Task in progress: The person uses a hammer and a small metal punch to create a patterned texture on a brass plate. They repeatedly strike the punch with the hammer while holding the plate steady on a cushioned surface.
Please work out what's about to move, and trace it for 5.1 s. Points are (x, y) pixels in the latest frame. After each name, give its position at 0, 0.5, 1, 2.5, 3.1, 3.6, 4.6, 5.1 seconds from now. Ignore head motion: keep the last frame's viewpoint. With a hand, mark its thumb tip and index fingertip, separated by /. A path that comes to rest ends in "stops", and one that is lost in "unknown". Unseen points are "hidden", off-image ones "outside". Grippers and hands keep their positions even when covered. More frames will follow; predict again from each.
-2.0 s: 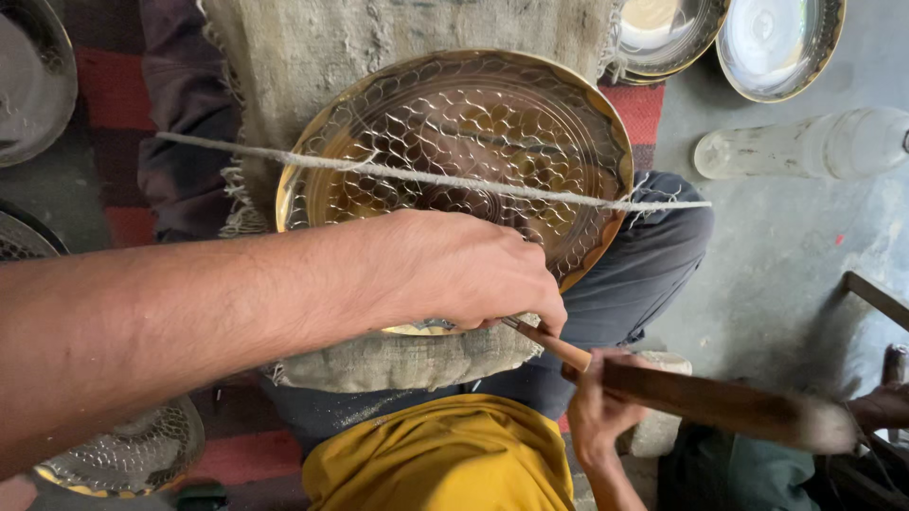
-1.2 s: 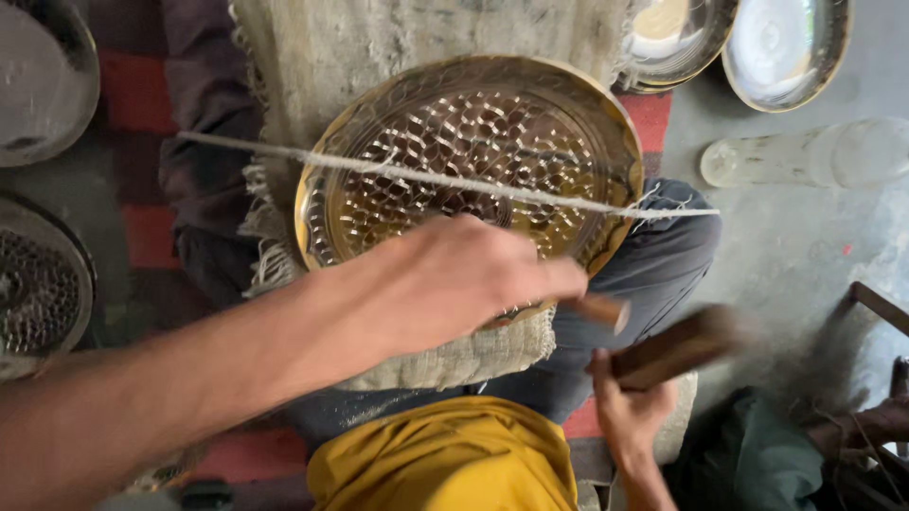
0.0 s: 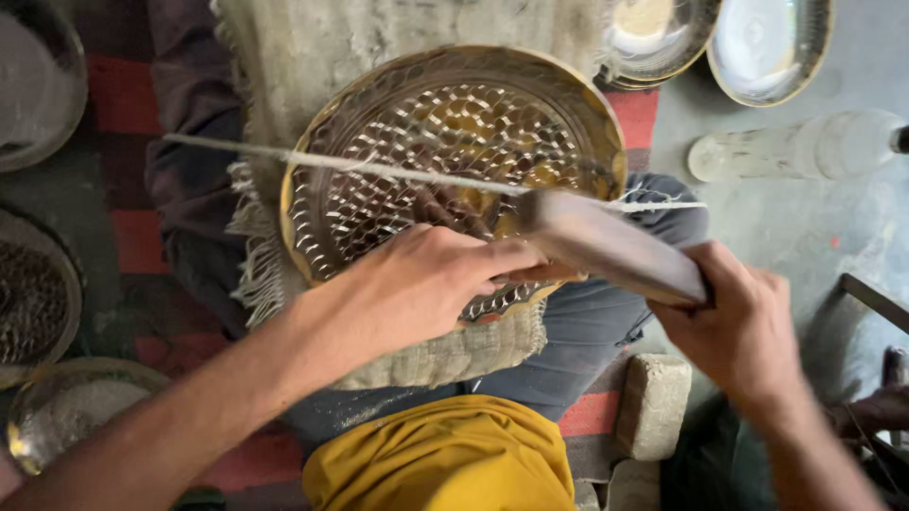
wooden mallet stick: (614, 248) (711, 380) (696, 389) (786, 185) (453, 121) (458, 185) (726, 209) (602, 324)
small metal punch with brown grip: (547, 271) (552, 327) (555, 328) (434, 245) (424, 267) (405, 276) (526, 263) (549, 325)
left hand: (481, 281)/(541, 250) (473, 304)/(547, 315) (479, 304)/(553, 320) (440, 275)/(435, 214) (439, 287)/(416, 249) (445, 284)/(410, 270) (483, 287)/(523, 246) (509, 295)/(549, 311)
right hand: (647, 279)/(679, 269) (585, 346)/(593, 350) (587, 329)/(609, 333) (651, 284)/(667, 275) (622, 201)/(631, 129) (608, 142)/(608, 113) (656, 250)/(683, 252) (589, 332)/(611, 324)

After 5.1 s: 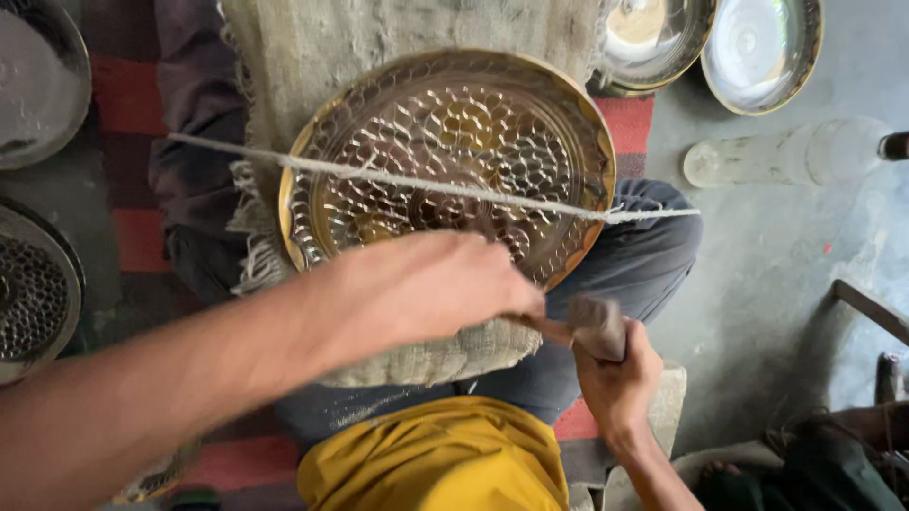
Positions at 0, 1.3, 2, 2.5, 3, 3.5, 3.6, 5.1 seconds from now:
wooden mallet stick: (598, 328) (792, 186) (573, 180) (605, 199) (708, 309) (651, 311) (646, 304) (549, 110)
small metal punch with brown grip: (544, 326) (470, 232) (470, 254) (526, 256) (556, 305) (557, 317) (556, 321) (456, 247)
left hand: (504, 297)/(544, 313) (469, 264)/(478, 209) (465, 274)/(461, 237) (479, 277)/(525, 231) (466, 296)/(545, 287) (484, 294)/(540, 302) (484, 299)/(541, 309) (463, 265)/(453, 226)
right hand: (585, 336)/(607, 328) (672, 210)/(695, 220) (663, 235)/(703, 201) (645, 247)/(685, 222) (606, 323)/(608, 336) (571, 328)/(576, 320) (575, 327)/(594, 324) (689, 199)/(713, 188)

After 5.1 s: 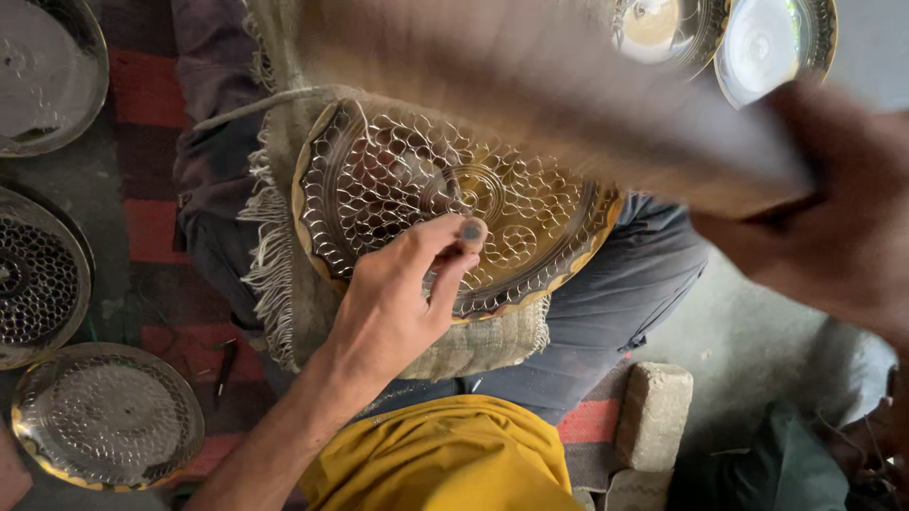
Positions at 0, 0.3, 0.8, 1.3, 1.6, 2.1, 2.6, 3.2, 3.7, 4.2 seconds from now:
wooden mallet stick: (561, 106) (566, 136) (595, 231) (699, 328) (674, 346) (612, 342) (735, 255) (596, 96) (565, 67) (635, 234)
small metal punch with brown grip: (464, 241) (485, 239) (526, 256) (555, 291) (568, 288) (560, 316) (556, 263) (459, 224) (484, 223) (557, 255)
left hand: (471, 260)/(463, 220) (481, 264)/(483, 230) (480, 266)/(534, 233) (476, 264)/(546, 268) (486, 259)/(556, 268) (513, 281)/(549, 301) (474, 244)/(552, 242) (466, 251)/(461, 211) (475, 246)/(475, 212) (484, 243)/(556, 233)
right hand: (701, 198)/(726, 188) (654, 210)/(677, 183) (659, 263)/(680, 254) (588, 318)/(597, 329) (581, 326)/(596, 330) (583, 331)/(590, 338) (628, 297)/(644, 301) (656, 214)/(678, 183) (653, 189)/(683, 137) (646, 264)/(676, 258)

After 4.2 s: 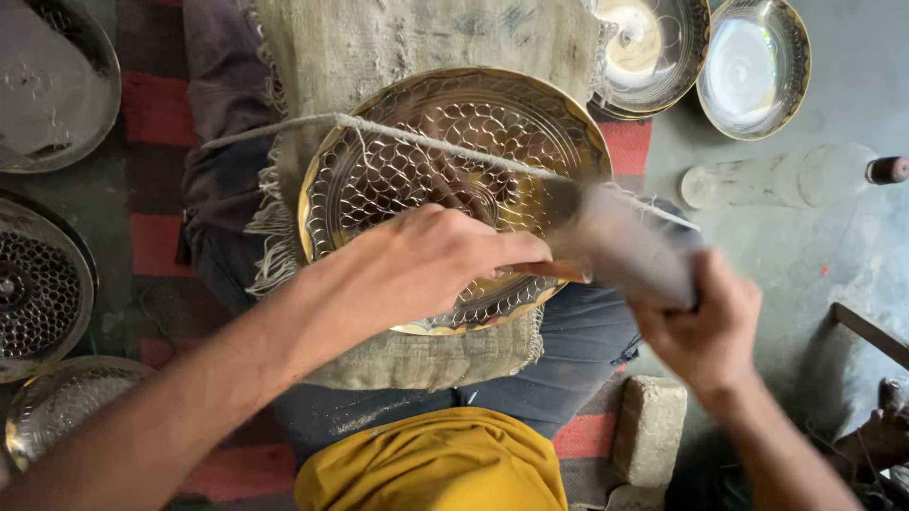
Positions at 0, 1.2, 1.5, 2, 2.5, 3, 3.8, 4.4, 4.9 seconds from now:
wooden mallet stick: (625, 248) (655, 283) (781, 188) (525, 192) (375, 90) (494, 104) (653, 208) (731, 321) (642, 248)
small metal punch with brown grip: (550, 268) (559, 286) (545, 256) (482, 238) (426, 236) (485, 220) (555, 256) (567, 292) (549, 253)
left hand: (480, 257)/(549, 247) (480, 259)/(545, 267) (471, 250)/(537, 237) (468, 258)/(474, 212) (450, 249)/(425, 225) (475, 246)/(477, 207) (484, 243)/(556, 235) (499, 253)/(544, 271) (470, 227)/(553, 223)
right hand: (637, 278)/(665, 271) (607, 316)/(616, 327) (651, 282)/(691, 283) (660, 218)/(683, 184) (628, 156)/(653, 99) (654, 187)/(682, 158) (623, 287)/(646, 285) (605, 313)/(619, 319) (648, 274)/(676, 290)

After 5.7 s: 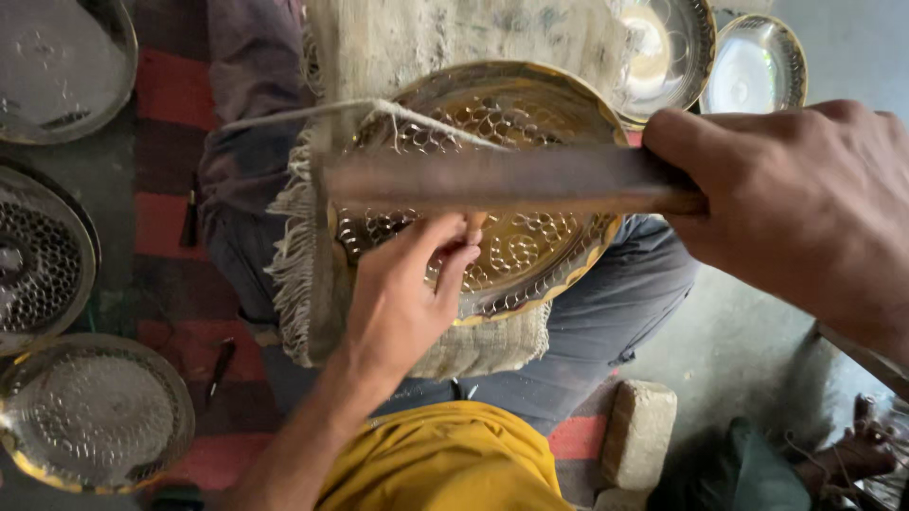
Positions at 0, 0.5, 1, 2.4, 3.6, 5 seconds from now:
wooden mallet stick: (511, 180) (388, 146) (459, 116) (690, 292) (422, 188) (749, 249)
small metal punch with brown grip: (473, 227) (432, 230) (477, 210) (562, 271) (408, 241) (559, 244)
left hand: (467, 244)/(463, 212) (457, 239)/(435, 222) (474, 238)/(468, 209) (485, 228)/(550, 245) (443, 246)/(418, 236) (488, 245)/(561, 231)
right hand: (665, 189)/(666, 159) (626, 155)/(642, 107) (643, 179)/(668, 139) (598, 318)/(611, 327) (573, 159)/(577, 116) (618, 295)/(638, 286)

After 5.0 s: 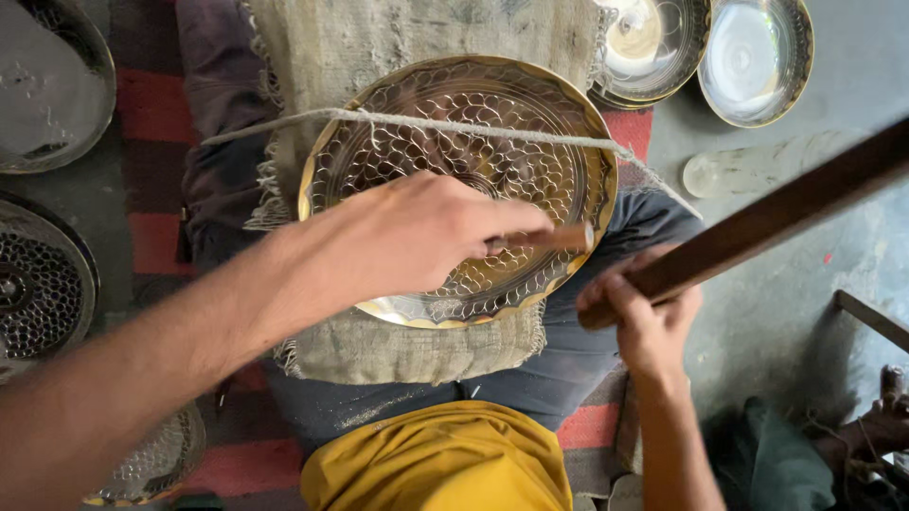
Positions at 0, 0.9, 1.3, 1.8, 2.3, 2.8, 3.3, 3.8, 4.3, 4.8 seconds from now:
wooden mallet stick: (753, 227) (656, 234) (597, 165) (465, 188) (733, 143) (756, 298) (621, 323) (664, 261) (553, 225) (402, 171)
small metal punch with brown grip: (551, 237) (541, 256) (500, 229) (422, 242) (541, 251) (549, 283) (548, 309) (541, 268) (474, 258) (396, 246)
left hand: (479, 243)/(552, 223) (453, 234)/(534, 237) (455, 244)/(493, 212) (440, 247)/(420, 229) (460, 246)/(532, 232) (465, 247)/(548, 257) (486, 266)/(527, 281) (442, 242)/(525, 244) (431, 253)/(480, 230) (427, 262)/(405, 241)
right hand: (619, 283)/(639, 272) (605, 280)/(634, 290) (639, 226)/(675, 194) (655, 195)/(661, 155) (607, 281)/(612, 272) (610, 310)/(617, 319) (578, 327)/(597, 333) (616, 289)/(630, 292) (635, 247)/(648, 221) (605, 177)/(614, 133)

